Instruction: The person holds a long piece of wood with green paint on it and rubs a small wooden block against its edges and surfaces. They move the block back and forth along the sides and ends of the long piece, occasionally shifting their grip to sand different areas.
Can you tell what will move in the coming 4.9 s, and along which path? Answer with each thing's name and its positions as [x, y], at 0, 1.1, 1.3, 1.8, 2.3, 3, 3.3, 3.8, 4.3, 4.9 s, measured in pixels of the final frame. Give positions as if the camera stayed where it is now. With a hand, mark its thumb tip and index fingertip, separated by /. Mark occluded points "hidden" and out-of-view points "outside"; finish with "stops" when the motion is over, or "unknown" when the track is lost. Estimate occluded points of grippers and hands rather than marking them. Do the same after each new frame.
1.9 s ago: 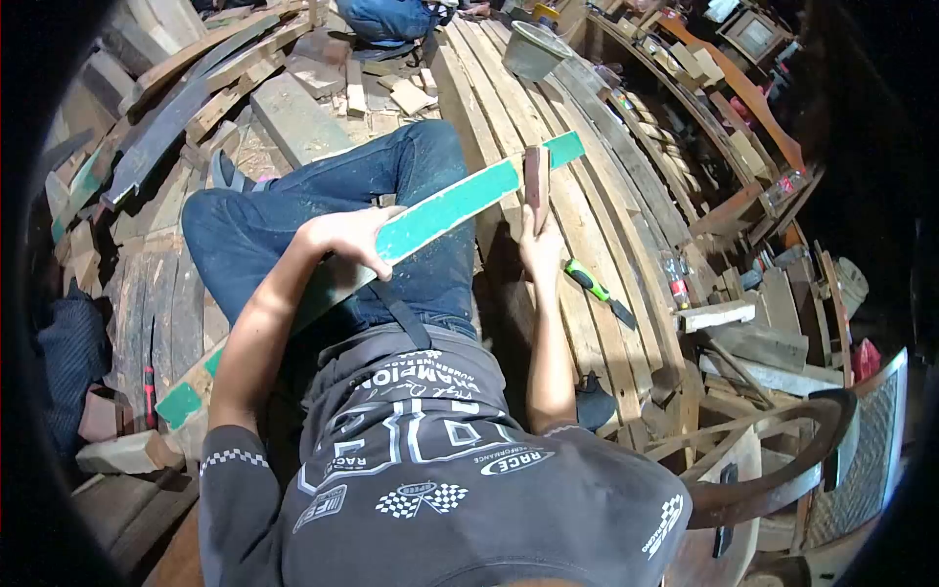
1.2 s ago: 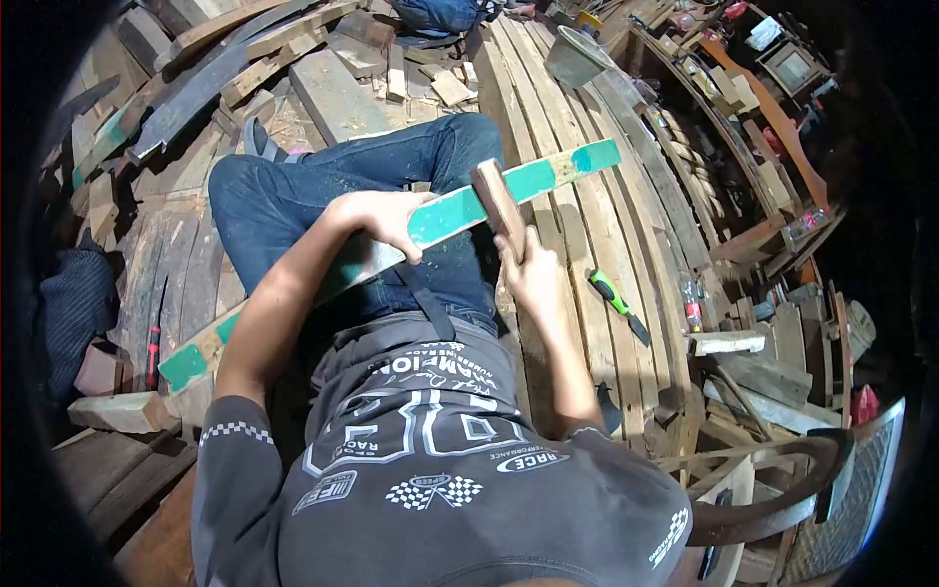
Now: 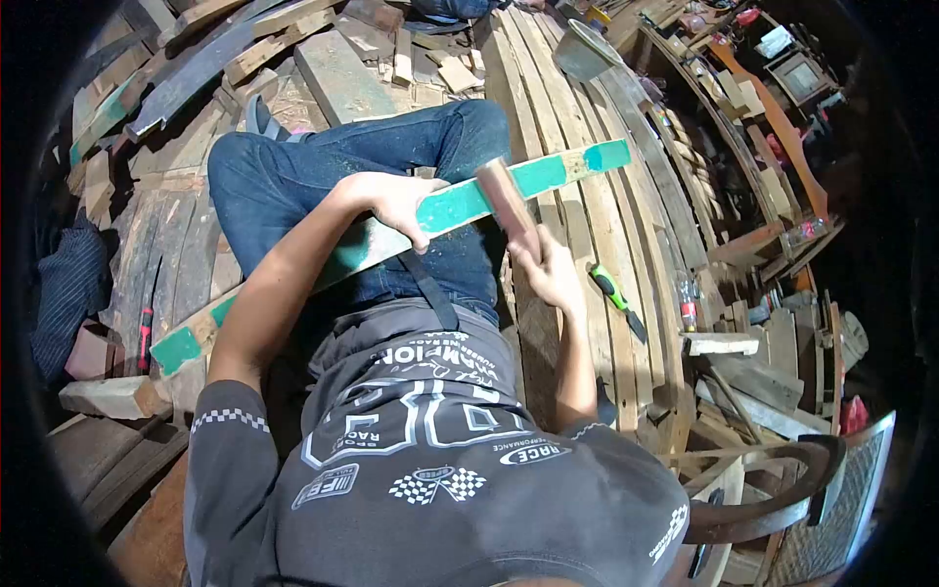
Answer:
long green-painted wooden plank: [396, 229] [383, 236] [383, 234] [376, 239] [373, 239] [376, 236] [374, 238] stops
small wooden sanding block: [509, 207] [494, 206] [488, 204] [520, 192] [433, 247] [436, 241] [492, 205] [467, 230] stops
left hand: [415, 256]/[451, 195] [390, 252]/[400, 215] [392, 251]/[396, 220] [391, 251]/[400, 223] [378, 259]/[410, 214] [369, 255]/[413, 216] [370, 256]/[407, 217] [374, 256]/[397, 218] [376, 256]/[392, 221] [376, 254]/[380, 226]
right hand: [523, 236]/[541, 229] [487, 257]/[512, 250] [497, 249]/[518, 244] [505, 231]/[532, 228] [457, 282]/[477, 267] [454, 287]/[473, 272] [490, 255]/[509, 249] [474, 277]/[489, 258] [474, 275]/[485, 252] [472, 274]/[481, 252]

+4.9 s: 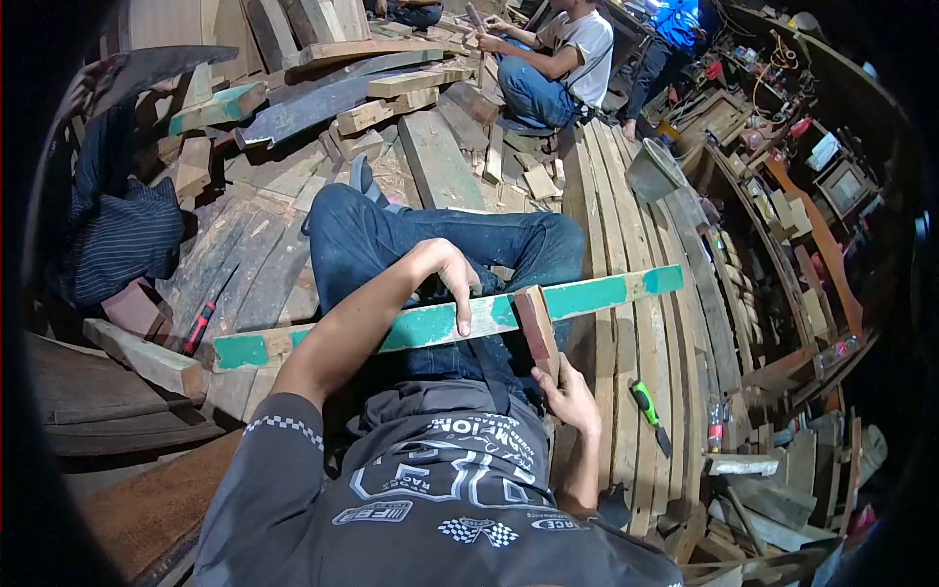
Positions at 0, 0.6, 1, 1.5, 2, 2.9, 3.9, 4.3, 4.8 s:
small wooden sanding block: [537, 332] [518, 335] [526, 336] [551, 321] stops
left hand: [457, 336]/[460, 312] [456, 336]/[462, 313] [458, 338]/[467, 310] [476, 334]/[465, 301] [504, 320]/[495, 296] stops

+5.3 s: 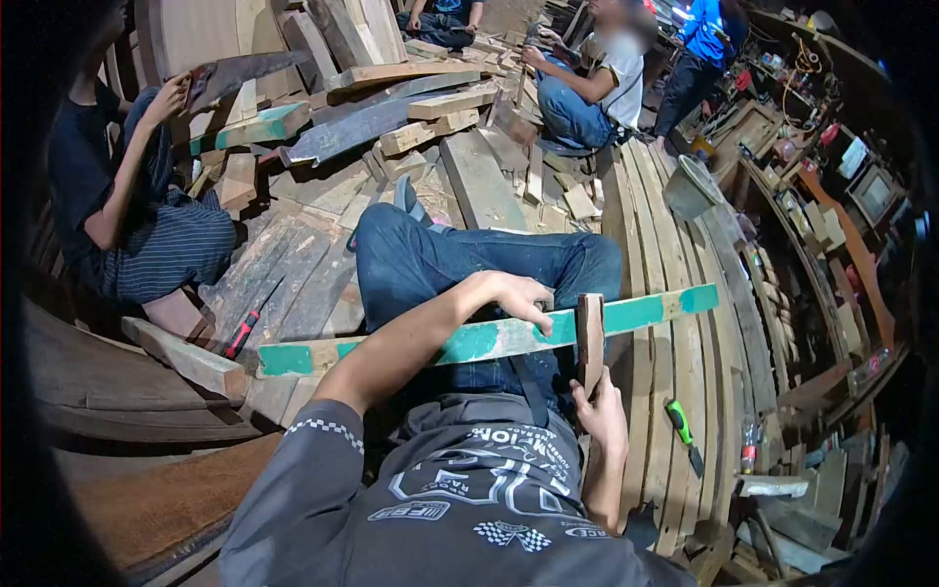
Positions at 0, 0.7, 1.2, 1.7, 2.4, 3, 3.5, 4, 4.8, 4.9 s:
long green-painted wooden plank: [491, 339] [499, 337] [515, 335] stops
small wooden sanding block: [588, 342] [590, 340] [592, 340] [590, 340] [591, 340] [604, 344] [598, 342] [606, 334] [627, 335] [663, 321]
left hand: [543, 336]/[544, 315] [547, 334]/[547, 314] [543, 328]/[550, 311] [556, 329]/[543, 320] [544, 330]/[552, 310] [564, 339]/[560, 312] [554, 337]/[560, 311] [555, 352]/[558, 310] [530, 362]/[556, 313] [532, 363]/[556, 314]
right hand: [574, 384]/[602, 369] [576, 384]/[604, 369] [581, 384]/[606, 368] [578, 384]/[600, 370] [577, 385]/[602, 370] [597, 388]/[617, 372] [590, 387]/[609, 372] [600, 376]/[626, 344] [630, 371]/[643, 335] [652, 355]/[672, 332]

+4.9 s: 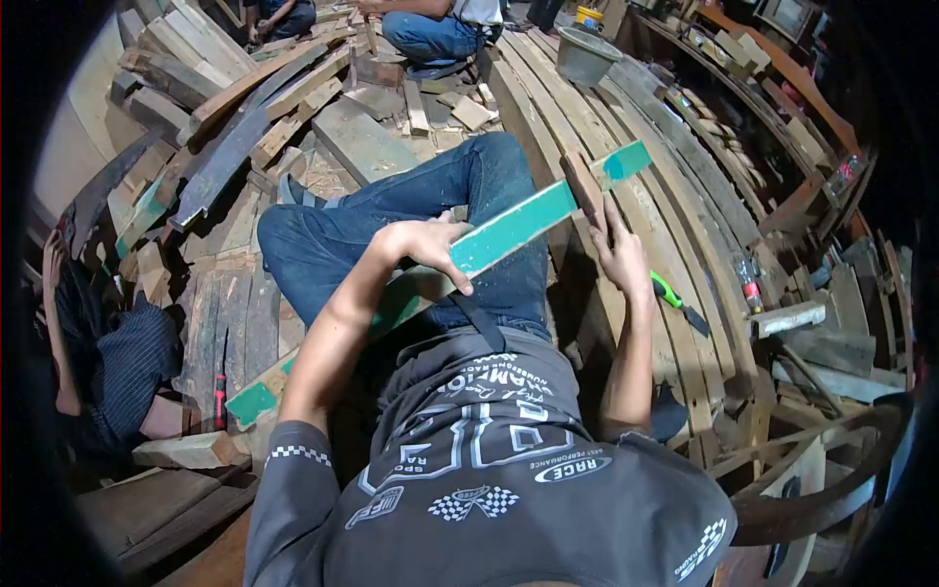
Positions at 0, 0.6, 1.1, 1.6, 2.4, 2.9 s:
long green-painted wooden plank: [439, 274] [438, 271] [444, 267] [444, 269] [445, 262] [460, 249]
small wooden sanding block: [585, 192] [584, 209] [547, 244] [589, 209] [562, 242] [568, 238]
left hand: [461, 295]/[471, 233] [464, 295]/[471, 235] [462, 291]/[471, 235] [464, 292]/[473, 233] [462, 291]/[470, 231] [467, 271]/[473, 211]
right hand: [588, 233]/[602, 200] [594, 249]/[607, 221] [573, 281]/[574, 246] [597, 245]/[613, 226] [577, 280]/[583, 248] [585, 274]/[596, 262]

